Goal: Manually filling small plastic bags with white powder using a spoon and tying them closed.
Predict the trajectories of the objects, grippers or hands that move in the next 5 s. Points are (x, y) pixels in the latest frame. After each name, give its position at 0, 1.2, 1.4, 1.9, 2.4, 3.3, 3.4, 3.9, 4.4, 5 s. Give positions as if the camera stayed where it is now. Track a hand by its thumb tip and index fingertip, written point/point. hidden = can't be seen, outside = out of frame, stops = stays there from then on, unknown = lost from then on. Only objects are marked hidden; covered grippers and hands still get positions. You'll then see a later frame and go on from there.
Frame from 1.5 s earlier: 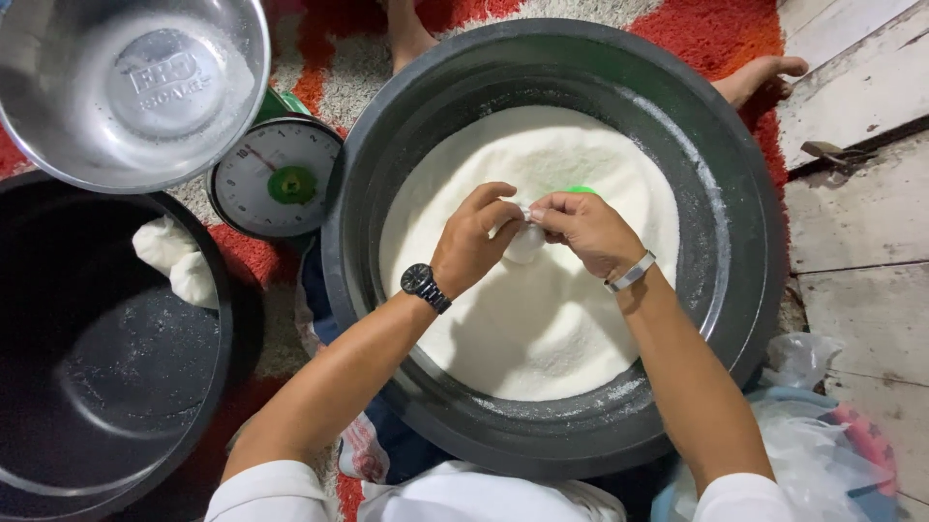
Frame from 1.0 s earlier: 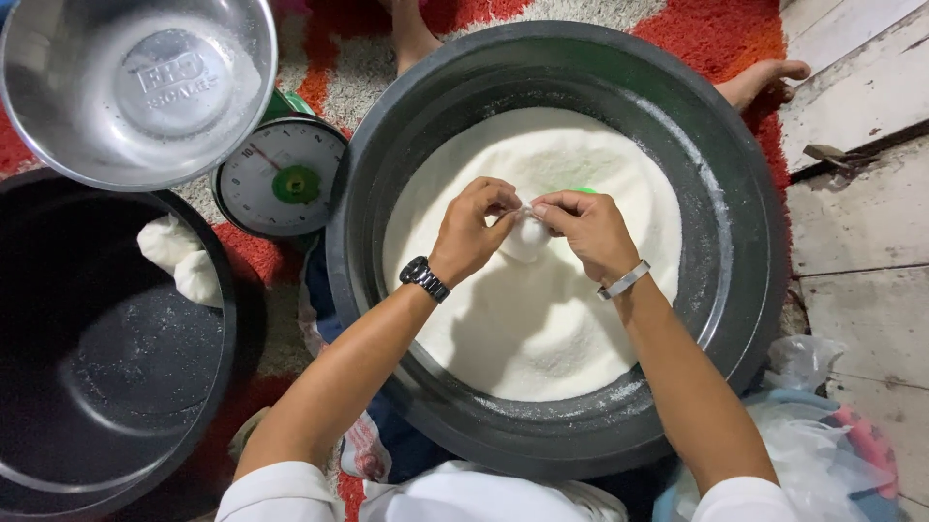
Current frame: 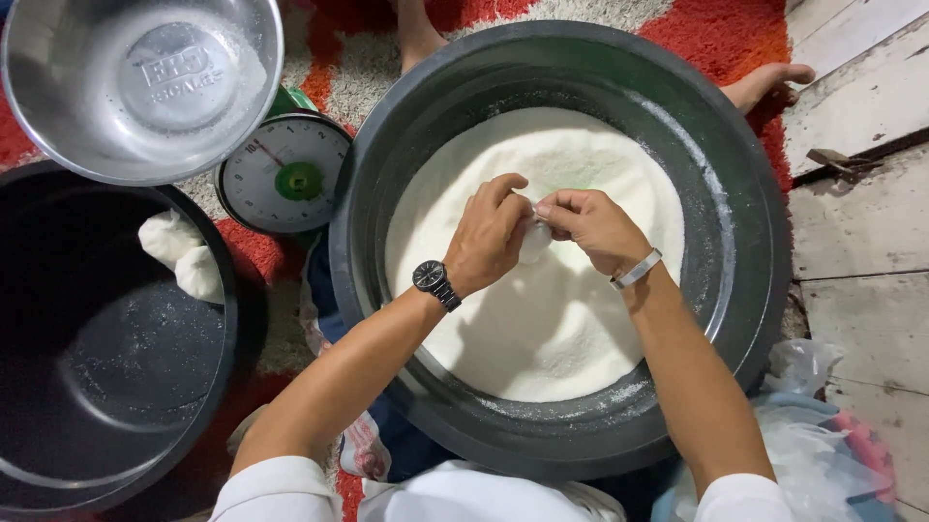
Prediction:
right hand: (537, 210)/(535, 218) (545, 211)/(541, 208) (549, 206)/(547, 203) (551, 206)/(549, 205) (558, 204)/(555, 213) (542, 210)/(538, 210) stops

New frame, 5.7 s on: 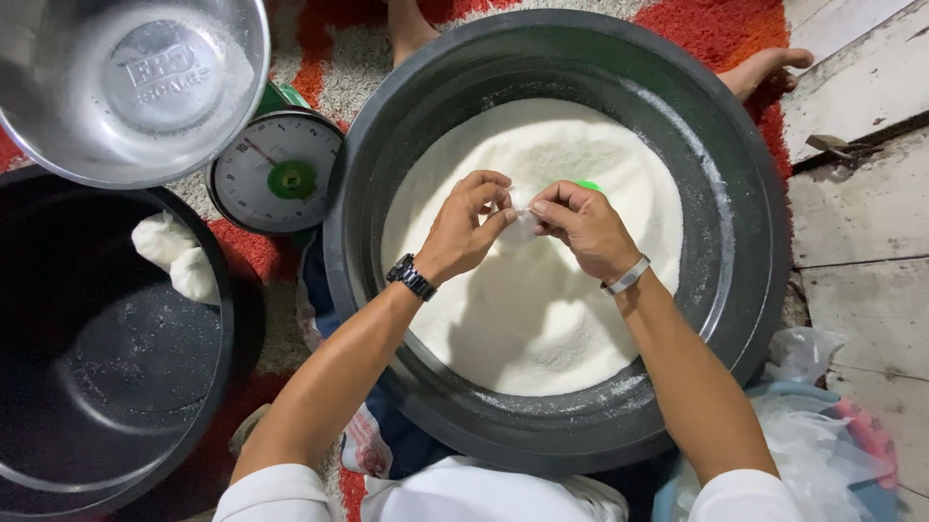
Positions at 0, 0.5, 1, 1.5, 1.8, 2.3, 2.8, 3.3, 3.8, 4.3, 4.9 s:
small plastic bag filled with white powder: (518, 231) (519, 230) (522, 228) (528, 208) (522, 219) (507, 204) (93, 227) (26, 216) (107, 235) stops
left hand: (513, 213)/(508, 214) (510, 216)/(505, 216) (531, 255)/(527, 174) (539, 231)/(530, 158) (537, 255)/(517, 140) (514, 251)/(489, 159) (186, 246)/(14, 184) (78, 229)/outside (126, 258)/(89, 236) (5, 235)/(49, 267) (498, 205)/(494, 199)
right hand: (535, 204)/(532, 206) (537, 204)/(534, 206) (533, 205)/(530, 205) (583, 161)/(526, 176) (550, 181)/(514, 206) (530, 219)/(534, 226) (542, 194)/(537, 203) (542, 193)/(535, 200) (544, 195)/(539, 199) (687, 194)/(684, 181) (822, 384)/(859, 380)

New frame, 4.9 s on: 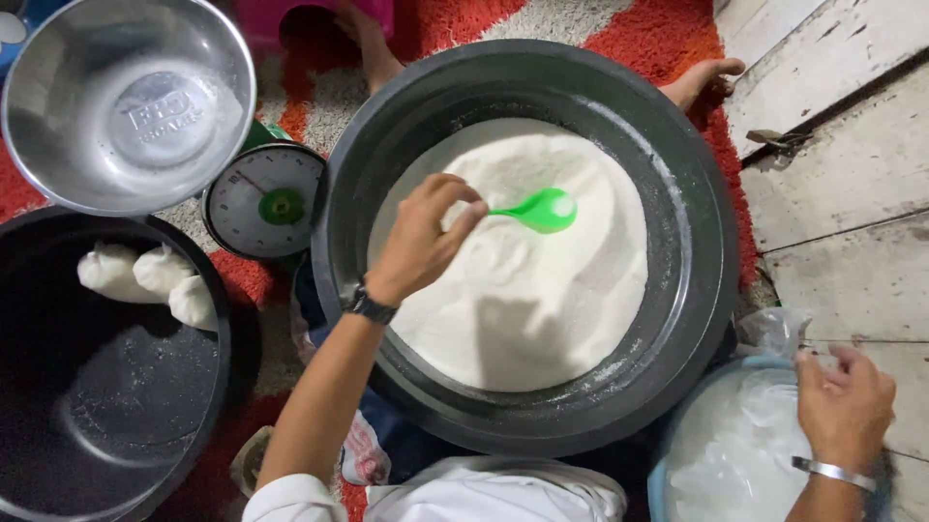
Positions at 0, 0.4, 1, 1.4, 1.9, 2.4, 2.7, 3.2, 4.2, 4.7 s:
green plastic spoon: (534, 212) (534, 212) (534, 212) (534, 212) (534, 212) (534, 212) (534, 212) (526, 211) (539, 166) (544, 164)
empty clear plastic bag: hidden (792, 412) (828, 294) (507, 144) (513, 167) (523, 200) (517, 192) (488, 171) (506, 171) (498, 174)
left hand: (480, 210)/(477, 206) (518, 230)/(514, 232) (551, 225)/(542, 199) (494, 148)/(494, 148) (447, 152)/(418, 128) (504, 204)/(506, 187) (493, 187)/(503, 176) (461, 188)/(473, 155) (483, 203)/(496, 161) (491, 194)/(484, 156)
right hand: (804, 364)/(838, 357) (773, 416)/(788, 415) (882, 308)/(881, 290) (574, 164)/(571, 168) (582, 161)/(588, 156) (538, 183)/(547, 172) (529, 189)/(535, 173) (521, 211)/(518, 188) (518, 181)/(529, 180) (512, 178)/(527, 177)

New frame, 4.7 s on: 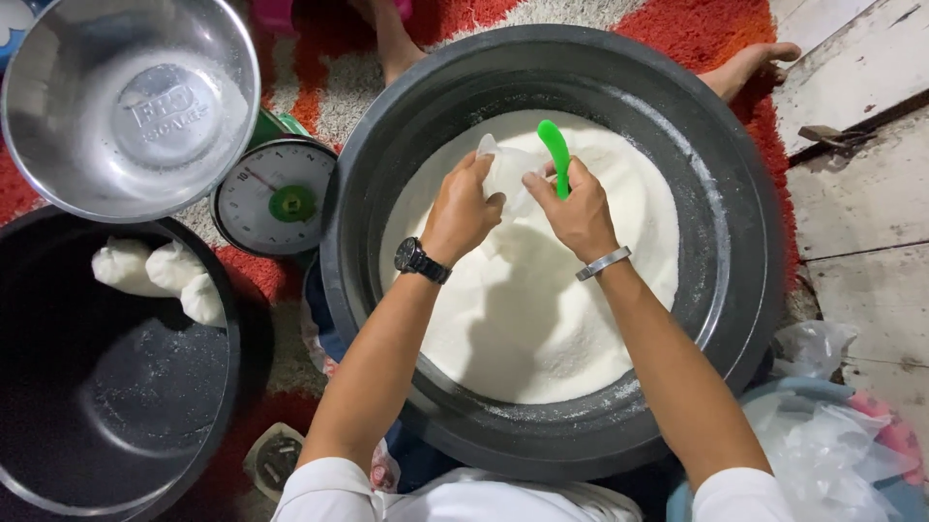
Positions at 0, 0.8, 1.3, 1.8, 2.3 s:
green plastic spoon: (560, 164) (544, 184) (530, 215) (584, 179) (571, 184)
empty clear plastic bag: (509, 177) (505, 158) (500, 193) (479, 170) (511, 174)
left hand: (501, 199)/(494, 157) (485, 195)/(495, 158) (469, 203)/(492, 178) (443, 195)/(456, 149) (480, 203)/(494, 152)
right hand: (525, 181)/(541, 179) (511, 176)/(524, 191) (507, 198)/(505, 196) (570, 163)/(566, 183) (564, 173)/(572, 173)

